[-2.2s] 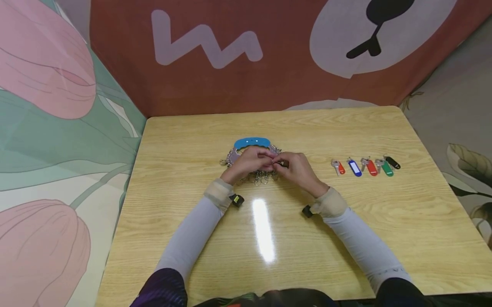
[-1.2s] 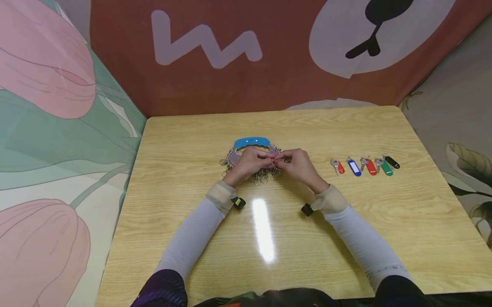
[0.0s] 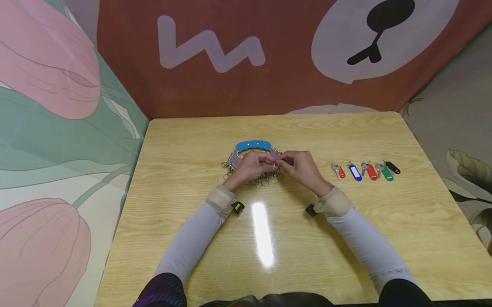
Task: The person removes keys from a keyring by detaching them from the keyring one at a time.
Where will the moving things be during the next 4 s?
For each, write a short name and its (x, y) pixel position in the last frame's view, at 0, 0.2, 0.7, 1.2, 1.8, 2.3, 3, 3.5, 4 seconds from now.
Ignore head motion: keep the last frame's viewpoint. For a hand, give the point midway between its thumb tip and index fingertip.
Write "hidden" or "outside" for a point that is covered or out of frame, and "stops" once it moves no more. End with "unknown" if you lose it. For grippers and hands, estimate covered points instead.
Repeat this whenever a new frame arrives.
small silver key: (278, 161) (277, 161) (279, 163) (278, 163) (279, 164) (278, 166) (280, 165) (296, 166) (318, 169)
right hand: (279, 162) (279, 162) (279, 165) (279, 165) (279, 164) (278, 167) (282, 164) (297, 161) (319, 164)

